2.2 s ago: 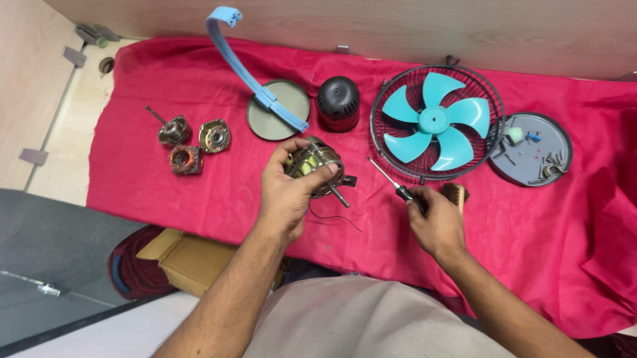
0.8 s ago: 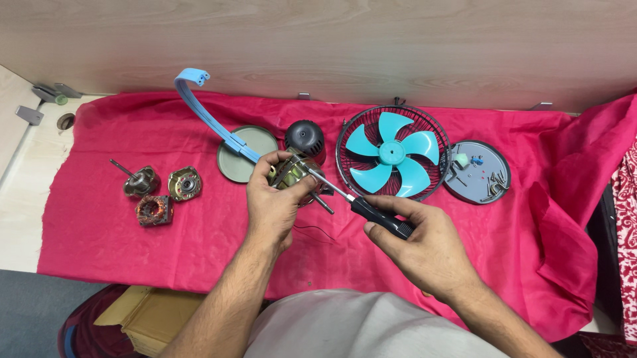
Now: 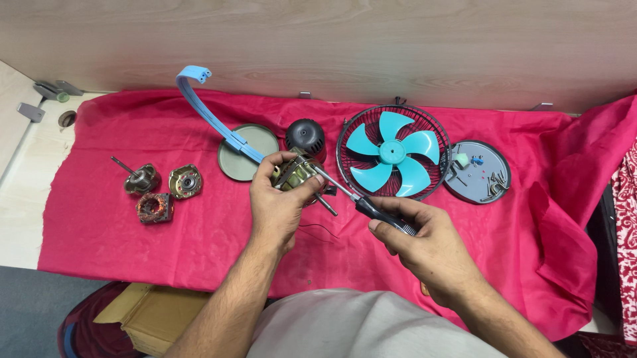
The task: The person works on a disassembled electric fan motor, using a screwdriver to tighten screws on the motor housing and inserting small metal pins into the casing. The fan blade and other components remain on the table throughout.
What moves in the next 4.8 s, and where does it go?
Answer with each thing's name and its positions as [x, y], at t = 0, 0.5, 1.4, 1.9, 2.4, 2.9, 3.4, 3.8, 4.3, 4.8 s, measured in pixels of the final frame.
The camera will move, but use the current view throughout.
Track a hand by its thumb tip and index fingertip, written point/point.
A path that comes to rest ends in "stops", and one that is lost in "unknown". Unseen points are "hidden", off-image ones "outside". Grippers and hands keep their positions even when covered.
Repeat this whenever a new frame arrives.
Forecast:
brass-colored fan motor with shaft and wires: [301, 178] [299, 178] [300, 178] [299, 179] [300, 179] [299, 180] [297, 181] [295, 182] [289, 185] [277, 188]
black-handled screwdriver: [361, 203] [364, 206] [361, 208] [361, 207] [361, 208] [359, 209] [360, 209] [356, 212] [350, 215] [332, 220]
left hand: [318, 180]/[296, 156] [316, 181]/[296, 155] [317, 185]/[298, 158] [316, 181]/[294, 157] [316, 184]/[294, 159] [315, 185]/[294, 159] [314, 186]/[293, 161] [314, 188]/[291, 161] [307, 192]/[285, 163] [293, 194]/[273, 168]
right hand: [373, 228]/[368, 207] [375, 232]/[372, 209] [371, 230]/[369, 206] [372, 232]/[368, 208] [374, 232]/[369, 209] [373, 233]/[369, 209] [372, 233]/[367, 210] [369, 230]/[363, 214] [365, 244]/[370, 233] [350, 236]/[354, 244]

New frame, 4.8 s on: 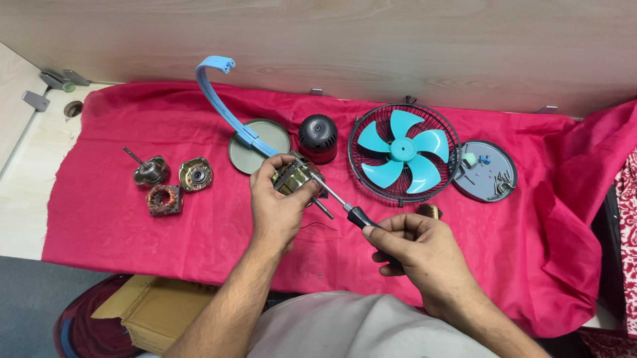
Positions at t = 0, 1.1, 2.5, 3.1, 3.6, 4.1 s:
brass-colored fan motor with shaft and wires: [298, 181] [274, 185] [296, 175] [302, 175] [302, 172] [307, 166]
black-handled screwdriver: [354, 214] [326, 217] [354, 203] [360, 197] [364, 194] [370, 188]
left hand: [314, 187]/[294, 161] [289, 189]/[271, 164] [314, 180]/[292, 156] [321, 177]/[296, 155] [323, 175]/[298, 150] [328, 169]/[301, 144]
right hand: [373, 230]/[376, 238] [354, 225]/[351, 245] [371, 215]/[371, 227] [379, 212]/[388, 215] [387, 207]/[390, 219] [396, 200]/[393, 204]

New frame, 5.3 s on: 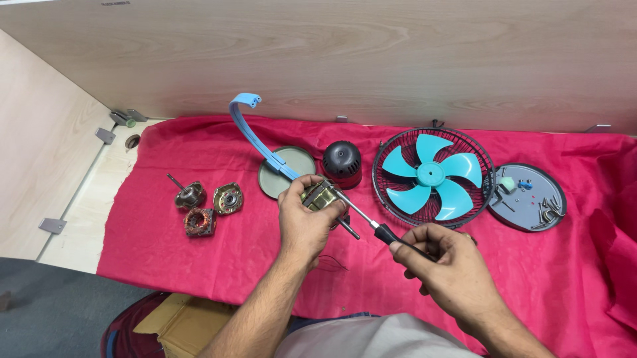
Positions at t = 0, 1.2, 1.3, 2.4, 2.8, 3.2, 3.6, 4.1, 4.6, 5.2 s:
brass-colored fan motor with shaft and wires: [324, 200] [319, 209] [317, 211] stops
black-handled screwdriver: [381, 230] [378, 236] [377, 237] [376, 234] [373, 234] [368, 230] [371, 230] [374, 229] [370, 224] [365, 231]
left hand: [343, 207]/[322, 181] [339, 215]/[319, 191] [338, 215]/[318, 191] [335, 215]/[316, 191] [331, 215]/[314, 192] [328, 213]/[309, 190] stops
right hand: [398, 243]/[402, 251] [388, 256]/[402, 252] [388, 261]/[402, 254] [389, 242]/[395, 258] [387, 249]/[392, 254] [388, 251]/[399, 255] [391, 244]/[398, 254] [392, 241]/[398, 247] [387, 243]/[399, 239] [383, 251]/[399, 248]

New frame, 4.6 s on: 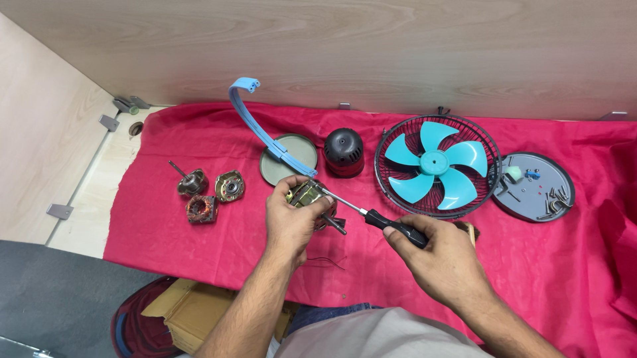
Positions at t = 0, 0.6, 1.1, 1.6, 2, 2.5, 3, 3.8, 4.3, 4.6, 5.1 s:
brass-colored fan motor with shaft and wires: [311, 200] [313, 201] [314, 202] [318, 201] [316, 204] [310, 210] [309, 213] [313, 204] [312, 203] [314, 204] [320, 200]
black-handled screwdriver: [371, 216] [364, 223] [370, 225] [376, 228] [372, 232] [367, 232] [363, 233] [370, 222] [365, 224] [366, 222] [376, 226]
left hand: [329, 199]/[308, 180] [330, 202]/[312, 182] [334, 204]/[314, 183] [339, 206]/[322, 182] [335, 208]/[320, 184] [329, 213]/[312, 188] [327, 215]/[311, 192] [332, 204]/[313, 183] [329, 205]/[312, 183] [330, 204]/[313, 182] [338, 202]/[323, 179]
right hand: [388, 235]/[401, 231] [384, 243]/[400, 240] [381, 246]/[401, 232] [383, 249]/[401, 240] [378, 251]/[397, 247] [381, 257]/[399, 247] [379, 262]/[397, 248] [391, 237]/[402, 236] [385, 238]/[395, 248] [382, 242]/[399, 244] [384, 245]/[398, 227]

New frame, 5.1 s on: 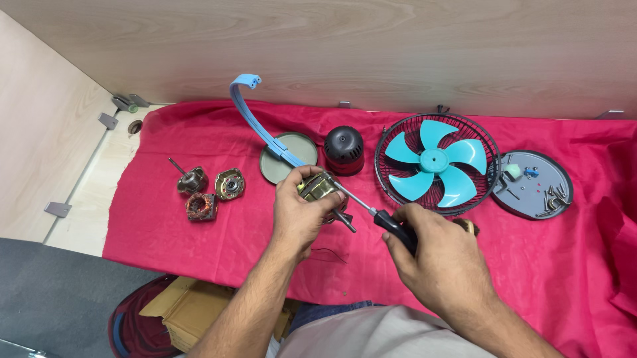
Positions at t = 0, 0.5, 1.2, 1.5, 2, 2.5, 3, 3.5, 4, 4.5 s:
brass-colored fan motor with shaft and wires: [322, 193] [328, 191] [327, 198] [336, 212] [344, 215] [315, 223] [321, 232] [348, 239] [355, 238] [368, 213]
black-handled screwdriver: [380, 217] [380, 217] [371, 223] [401, 203] [369, 193] [367, 222] [371, 233] [378, 243] stops
left hand: [340, 195]/[325, 172] [346, 196]/[327, 170] [342, 198]/[325, 175] [330, 203]/[311, 191] [331, 208]/[336, 205] [322, 211]/[318, 204] [328, 223]/[324, 211] [352, 224]/[340, 216] [364, 223]/[343, 213] [384, 204]/[362, 182]
right hand: [387, 237]/[400, 219] [386, 225]/[395, 236] [396, 227]/[392, 246] [385, 224]/[400, 228] [358, 226]/[383, 223] [376, 253]/[385, 241] [383, 264]/[397, 250] [481, 215]/[485, 213] [480, 202]/[483, 202] [444, 168]/[440, 164]

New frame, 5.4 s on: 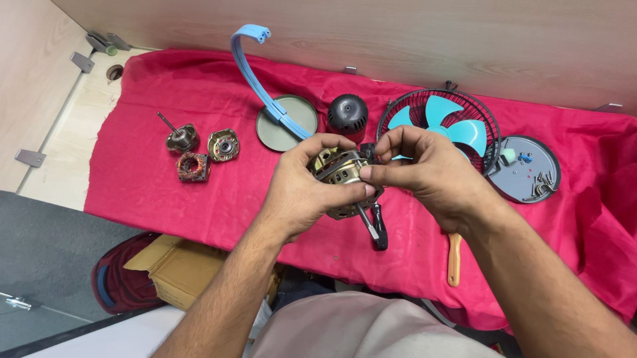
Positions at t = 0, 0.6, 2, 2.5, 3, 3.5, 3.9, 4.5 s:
brass-colored fan motor with shaft and wires: [344, 181] [355, 190] [391, 208] [398, 205] [422, 153] [388, 161] [361, 162] [341, 153]
small metal fastener: hidden hidden hidden hidden [462, 139] [401, 142] [376, 144] [357, 130]
left hand: [366, 188]/[353, 148] [370, 203]/[362, 157] [391, 178]/[390, 174] [400, 177]/[394, 170] [439, 166]/[427, 125] [405, 175]/[401, 130] [376, 173]/[370, 133] [355, 165]/[345, 124]
right hand: [366, 173]/[375, 158] [373, 176]/[376, 176] [481, 179]/[483, 178] [474, 178]/[477, 178] [478, 142]/[466, 140] [413, 147]/[405, 139] [387, 150]/[380, 141] [364, 134]/[364, 131]

